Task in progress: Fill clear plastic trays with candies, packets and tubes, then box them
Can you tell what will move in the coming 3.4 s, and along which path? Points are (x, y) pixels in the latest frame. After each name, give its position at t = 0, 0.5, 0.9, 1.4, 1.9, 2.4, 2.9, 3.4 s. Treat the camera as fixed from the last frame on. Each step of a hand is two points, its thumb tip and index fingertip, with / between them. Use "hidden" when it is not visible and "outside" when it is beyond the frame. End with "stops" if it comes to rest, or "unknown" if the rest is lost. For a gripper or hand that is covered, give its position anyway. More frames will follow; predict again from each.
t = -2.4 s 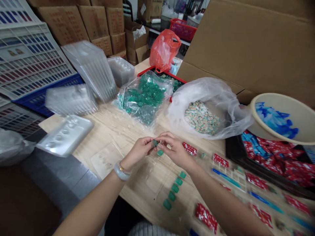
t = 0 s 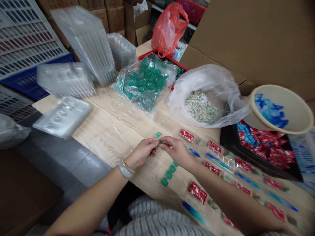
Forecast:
green square candy: (160, 142) (155, 138) stops
green square candy: hidden (146, 143) (151, 143) (148, 147) (152, 144) stops
green square candy: hidden hidden hidden hidden hidden hidden (151, 108) (159, 131)
left hand: (161, 141)/(158, 147) (147, 147)/(153, 141) (154, 143)/(155, 142) (145, 152)/(150, 150) (147, 144)/(149, 143) (136, 85)/(138, 80) (150, 108)/(149, 105) (162, 135)/(159, 133)
right hand: (161, 145)/(157, 142) (155, 140)/(155, 140) (157, 145)/(153, 139) (153, 146)/(151, 145) (154, 149)/(151, 145) (143, 90)/(139, 89) (153, 103)/(153, 104) (164, 136)/(163, 134)

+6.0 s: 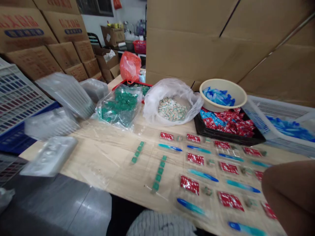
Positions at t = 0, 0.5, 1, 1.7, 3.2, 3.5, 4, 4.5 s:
green square candy: hidden hidden (125, 162) (129, 143) (131, 139) (130, 147) (128, 170) (127, 169)

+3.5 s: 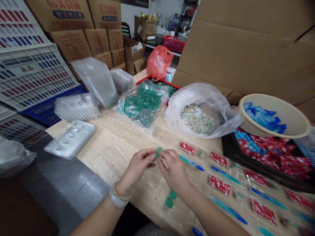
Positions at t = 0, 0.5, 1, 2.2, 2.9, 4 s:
green square candy: (157, 155) (150, 178) (144, 172) hidden (145, 172) (145, 172)
green square candy: hidden hidden hidden hidden (151, 104) (130, 171)
green square candy: hidden hidden hidden hidden (139, 108) (114, 178)
left hand: (158, 154)/(159, 152) (150, 173)/(150, 170) (138, 176)/(143, 174) (155, 95)/(153, 96) (142, 104)/(144, 101) (117, 175)/(122, 172)
right hand: (160, 159)/(156, 156) (153, 178)/(150, 176) (146, 176)/(145, 174) (164, 101)/(160, 99) (151, 105)/(152, 102) (132, 173)/(127, 168)

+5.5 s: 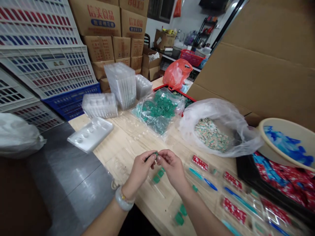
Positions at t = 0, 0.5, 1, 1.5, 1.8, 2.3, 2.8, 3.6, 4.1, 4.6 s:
green square candy: (156, 154) (155, 163) (148, 183) (134, 181) (132, 184) (133, 183) (135, 188) stops
green square candy: hidden hidden hidden (112, 181) (116, 178) (119, 178) (128, 177) (123, 178) (127, 182) (130, 182)
left hand: (157, 156)/(159, 154) (153, 165)/(158, 160) (146, 184)/(152, 181) (114, 182)/(119, 172) (119, 179)/(118, 173) (121, 178)/(122, 171) (128, 179)/(128, 177) (118, 180)/(123, 177) (121, 186)/(127, 179) (128, 186)/(133, 182)
right hand: (157, 157)/(158, 156) (158, 161)/(158, 164) (148, 185)/(149, 180) (132, 184)/(131, 183) (130, 188)/(128, 187) (130, 189)/(130, 181) (129, 179)/(131, 177) (129, 182)/(127, 181) (131, 184)/(128, 183) (138, 177)/(133, 181)

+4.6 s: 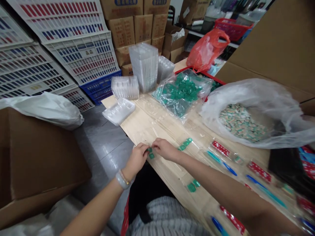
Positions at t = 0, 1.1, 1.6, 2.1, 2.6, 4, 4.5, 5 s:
green square candy: hidden hidden hidden hidden (190, 96) (152, 149) stops
green square candy: hidden hidden hidden hidden (160, 109) (148, 143) stops
left hand: (148, 152)/(152, 150) (153, 162)/(159, 150) (180, 104)/(182, 94) (187, 80)/(188, 81) (163, 104)/(162, 103) (139, 139)/(142, 138) (144, 138)/(147, 138) (175, 90)/(176, 88)
right hand: (156, 148)/(151, 150) (164, 164)/(161, 164) (240, 64)/(237, 62) (200, 86)/(197, 87) (192, 98)/(187, 97) (150, 143)/(146, 142) (164, 126)/(161, 123) (183, 88)/(179, 87)

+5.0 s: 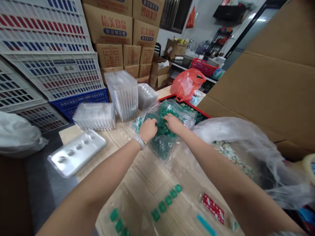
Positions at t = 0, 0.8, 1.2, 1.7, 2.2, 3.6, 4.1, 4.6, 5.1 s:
green square candy: hidden (159, 131) (154, 144) (119, 174) (103, 207) (115, 207) (112, 199) stops
green square candy: hidden (165, 130) (158, 145) (122, 175) (100, 214) (117, 198) (130, 171) (138, 162) (135, 165)
left hand: (157, 126)/(158, 123) (162, 133)/(164, 130) (155, 147)/(153, 152) (122, 181)/(128, 169) (94, 220)/(108, 203) (120, 196)/(114, 205) (119, 173)/(124, 167) (127, 165)/(128, 164) (127, 173)/(130, 172)
right hand: (166, 123)/(162, 121) (167, 131)/(167, 127) (159, 145)/(159, 141) (123, 178)/(126, 170) (98, 216)/(106, 212) (117, 200)/(118, 193) (128, 173)/(131, 172) (136, 167)/(137, 161) (133, 166)/(135, 165)

